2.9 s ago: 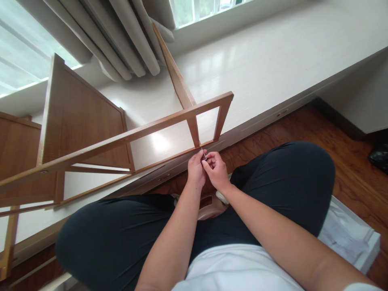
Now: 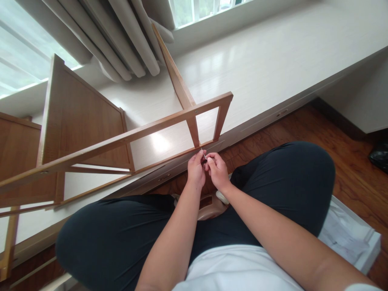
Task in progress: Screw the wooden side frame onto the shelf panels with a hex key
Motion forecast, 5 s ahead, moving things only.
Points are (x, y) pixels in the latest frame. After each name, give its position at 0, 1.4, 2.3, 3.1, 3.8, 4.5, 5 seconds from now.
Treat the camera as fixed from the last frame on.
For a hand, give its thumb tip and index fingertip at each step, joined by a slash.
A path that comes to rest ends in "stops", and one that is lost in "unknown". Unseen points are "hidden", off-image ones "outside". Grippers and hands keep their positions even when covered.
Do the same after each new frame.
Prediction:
right hand: (208, 157)/(206, 159) (207, 159)/(206, 162) (206, 158)/(206, 164) (207, 157)/(206, 162) (203, 163)/(205, 158) stops

